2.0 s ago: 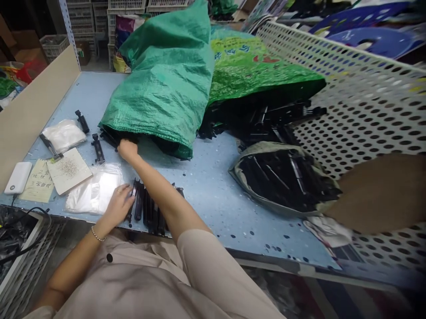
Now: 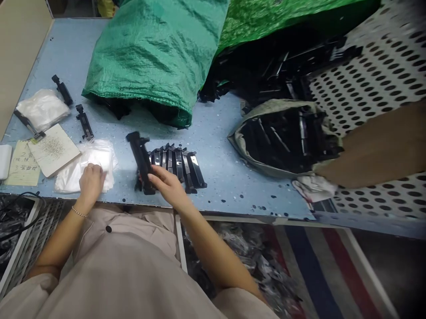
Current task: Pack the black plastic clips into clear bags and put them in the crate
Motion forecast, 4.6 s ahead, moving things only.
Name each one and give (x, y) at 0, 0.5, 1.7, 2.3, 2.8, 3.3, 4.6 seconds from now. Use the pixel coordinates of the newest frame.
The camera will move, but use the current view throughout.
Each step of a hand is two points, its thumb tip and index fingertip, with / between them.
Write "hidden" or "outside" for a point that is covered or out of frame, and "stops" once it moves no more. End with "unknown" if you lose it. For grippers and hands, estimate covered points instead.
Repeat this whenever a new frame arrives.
black plastic clip set: (141, 162) (98, 156) (108, 157) (111, 186) (229, 182) (259, 264) hidden
black plastic clip set: (155, 163) (155, 163) (155, 163) (155, 163) (155, 163) (155, 163) (119, 170)
clear plastic bag: hidden hidden (89, 175) (100, 173) (228, 175) (261, 262) hidden
left hand: (106, 170)/(103, 171) (93, 168)/(93, 169) (80, 178)/(87, 174) (97, 186)/(103, 168) (148, 206)/(158, 193) (100, 170)/(100, 173) (113, 195)/(122, 186)
right hand: (145, 175)/(142, 170) (103, 164)/(104, 168) (110, 171)/(109, 171) (114, 194)/(113, 190) (217, 200)/(227, 202) (243, 220)/(246, 216) (123, 187)/(126, 172)

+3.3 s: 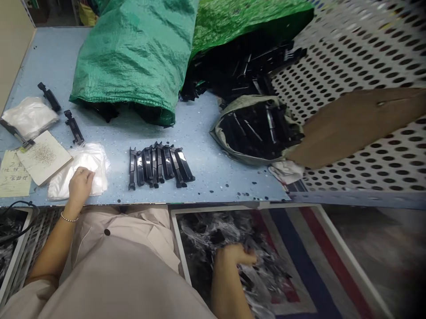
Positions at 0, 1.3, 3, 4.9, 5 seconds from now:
black plastic clip set: (136, 167) (113, 171) hidden hidden hidden
left hand: (93, 174)/(93, 176) (107, 197)/(115, 187) (87, 174)/(87, 171) (92, 175)/(93, 178) (90, 174)/(90, 176)
right hand: (230, 208)/(232, 205) (117, 188)/(119, 174) unknown

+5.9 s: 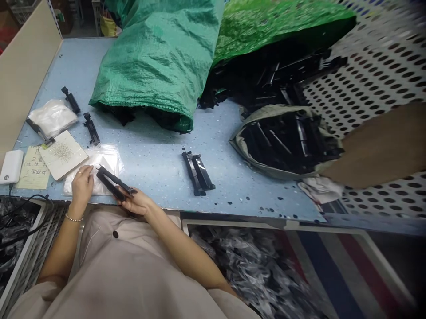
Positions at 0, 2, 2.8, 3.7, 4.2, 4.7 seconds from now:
black plastic clip set: (198, 173) (198, 173) (125, 164) (204, 180) hidden hidden
black plastic clip: (91, 129) (91, 129) (91, 129) (91, 129) (91, 129) (104, 123)
clear plastic bag: hidden hidden (98, 170) (205, 176) hidden hidden
left hand: (92, 175)/(95, 167) (106, 173)/(107, 176) (96, 179)/(101, 177) (136, 206)/(148, 193) (110, 165)/(114, 152) (101, 123)/(101, 117)

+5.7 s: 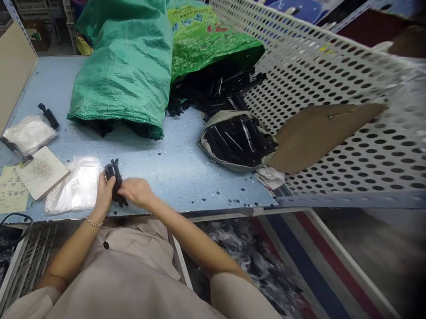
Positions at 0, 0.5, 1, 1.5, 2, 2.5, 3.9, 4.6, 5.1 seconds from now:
black plastic clip: (115, 182) (128, 193) stops
black plastic clip: hidden hidden (105, 181) (106, 178) (123, 194) stops
black plastic clip: hidden hidden hidden hidden hidden (99, 176) (107, 199) stops
black plastic clip set: hidden hidden hidden hidden hidden hidden (123, 144) (103, 183) (114, 195)
left hand: (118, 177)/(114, 171) (116, 173)/(113, 164) (109, 171)/(113, 175) (108, 171)/(105, 165) (112, 177)/(108, 168) (111, 172)/(112, 170) (109, 172)/(107, 163) (100, 164)/(104, 160) (112, 182)/(109, 176)
right hand: (117, 186)/(121, 187) (98, 140)/(100, 134) (109, 161)/(112, 161) (108, 179)/(112, 182) (101, 137)/(103, 139) (112, 157)/(116, 163) (128, 143)/(126, 143) (110, 185)/(116, 185) (111, 147)/(108, 141)

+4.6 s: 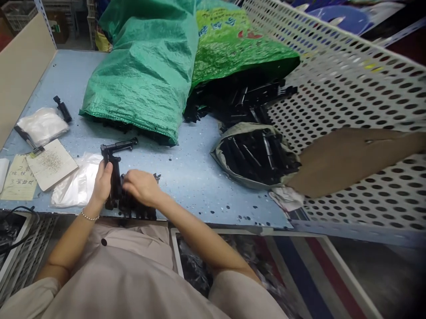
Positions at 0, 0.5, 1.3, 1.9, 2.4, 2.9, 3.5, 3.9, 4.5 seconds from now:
black plastic clip set: (113, 182) (121, 194) (139, 191) stops
black plastic clip set: (120, 146) (114, 146) (115, 176) (128, 184) (165, 174) (163, 195) (125, 185) (134, 221) (93, 171)
left hand: (111, 162)/(115, 158) (120, 182)/(117, 175) (121, 170)/(115, 166) (127, 165)/(132, 175) (139, 202)/(150, 188) (147, 205)/(155, 167) (122, 176)/(129, 173) (126, 217)/(128, 208) (93, 181)/(90, 183)
right hand: (120, 184)/(125, 185) (122, 146)/(119, 139) (124, 162)/(125, 178) (127, 206)/(130, 203) (165, 162)/(160, 177) (130, 189)/(133, 201) (155, 187)/(149, 176) (140, 229)/(138, 219) (101, 177)/(97, 182)

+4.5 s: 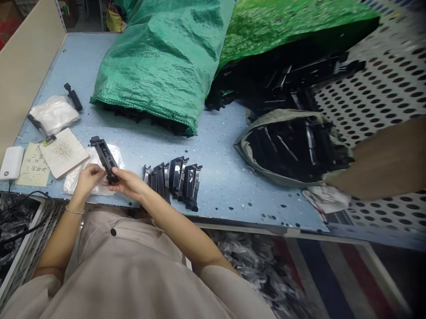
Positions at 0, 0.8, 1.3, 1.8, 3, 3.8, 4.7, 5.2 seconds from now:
black plastic clip set: (150, 181) (150, 181) (150, 181) (150, 181) (150, 181) (148, 181) (156, 185) (302, 265)
black plastic clip set: (105, 159) (119, 189) (144, 164) (203, 171) hidden hidden hidden hidden
clear plastic bag: hidden (97, 170) (141, 162) (207, 167) hidden hidden hidden hidden
clear plastic bag: hidden hidden hidden hidden hidden (100, 170) (145, 175) (332, 286)
left hand: (104, 171)/(100, 173) (96, 173)/(100, 162) (145, 201)/(156, 201) (178, 194)/(192, 186) (115, 172)/(115, 174) (111, 176)/(116, 174) (138, 196)/(151, 189) (131, 185)/(133, 177)
right hand: (112, 167)/(108, 172) (126, 196)/(124, 201) (149, 181)/(160, 163) (192, 196)/(233, 184) (252, 256)/(245, 247) (148, 192)/(145, 183) (157, 198)/(152, 181) (284, 239)/(286, 244)

